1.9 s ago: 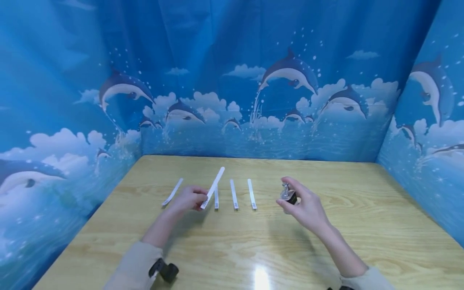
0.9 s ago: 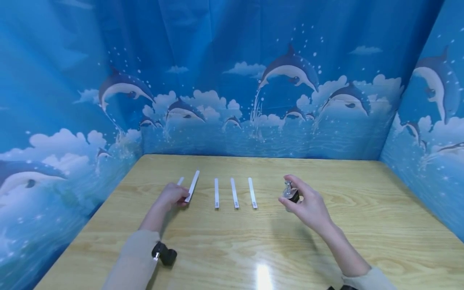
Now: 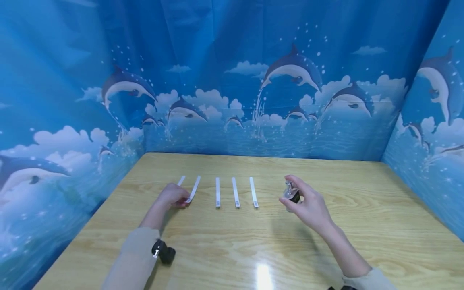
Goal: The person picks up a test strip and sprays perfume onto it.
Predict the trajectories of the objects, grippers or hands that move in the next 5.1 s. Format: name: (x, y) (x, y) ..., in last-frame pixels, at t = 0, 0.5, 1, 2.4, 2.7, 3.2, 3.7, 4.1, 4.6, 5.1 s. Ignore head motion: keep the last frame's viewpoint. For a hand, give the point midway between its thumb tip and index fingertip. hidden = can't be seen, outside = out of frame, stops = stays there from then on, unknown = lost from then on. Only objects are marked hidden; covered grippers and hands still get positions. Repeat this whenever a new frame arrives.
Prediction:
white paper test strip: (218, 193) (218, 193) (218, 193) (218, 193) (218, 193) (220, 192) (222, 184) (223, 179) (224, 175) (233, 179)
left hand: (189, 198) (184, 195) (202, 194) (217, 202) (218, 202) (217, 201) (217, 195) (219, 194) (222, 190) (228, 192)

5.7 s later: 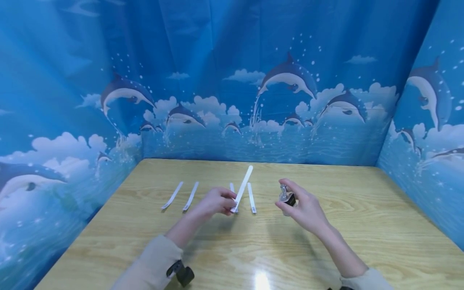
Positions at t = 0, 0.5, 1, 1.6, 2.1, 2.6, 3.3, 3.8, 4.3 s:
small glass perfume bottle: (288, 197) (283, 192) (283, 189) (279, 190) (279, 192) stops
white paper test strip: (243, 188) (244, 191) (245, 191) (251, 197) stops
left hand: (236, 203) (237, 206) (239, 205) (242, 210) stops
right hand: (277, 191) (273, 187) (272, 184) (269, 185) (269, 188) stops

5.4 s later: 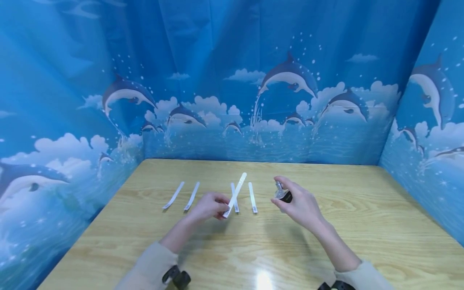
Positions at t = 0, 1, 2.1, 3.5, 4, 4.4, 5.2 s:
white paper test strip: (236, 194) (212, 192) (209, 197) hidden (212, 191) stops
left hand: (229, 209) (209, 205) (204, 207) (229, 196) (228, 203) (233, 206) (235, 207)

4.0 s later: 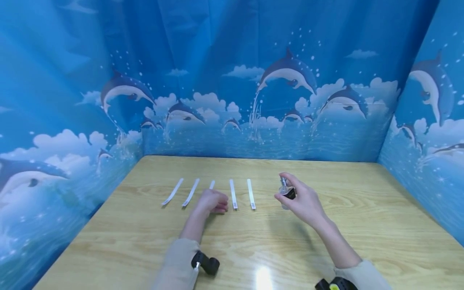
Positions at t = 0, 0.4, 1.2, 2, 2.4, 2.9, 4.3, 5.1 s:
white paper test strip: (233, 195) (233, 195) (233, 195) (240, 188) (238, 182) (244, 182) (254, 187) (250, 184)
left hand: (227, 199) (232, 202) (234, 204) (232, 200) (231, 196) (239, 195) (245, 199) (240, 196)

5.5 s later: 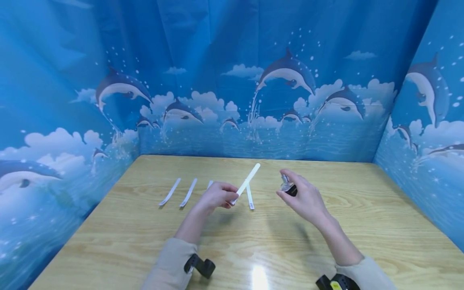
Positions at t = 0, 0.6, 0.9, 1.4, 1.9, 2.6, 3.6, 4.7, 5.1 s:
white paper test strip: (246, 183) (247, 183) (248, 183) (246, 183) (245, 183) (245, 182) (233, 185) (223, 192) (222, 194)
left hand: (238, 195) (238, 196) (238, 196) (238, 196) (237, 195) (236, 194) (229, 195) (221, 202) (219, 203)

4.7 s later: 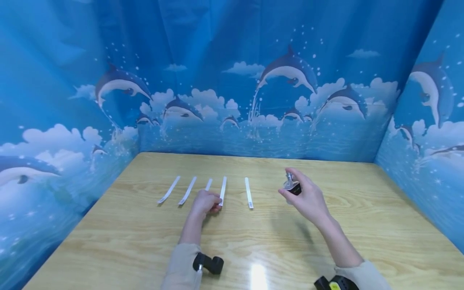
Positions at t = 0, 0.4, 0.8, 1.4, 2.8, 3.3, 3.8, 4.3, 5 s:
white paper test strip: (249, 193) (249, 193) (249, 193) (249, 193) (249, 193) (249, 193) (253, 191) (257, 185) (258, 182)
left hand: (221, 200) (219, 202) (218, 204) (219, 195) (249, 203) (249, 205) (248, 197) (249, 197) (250, 193)

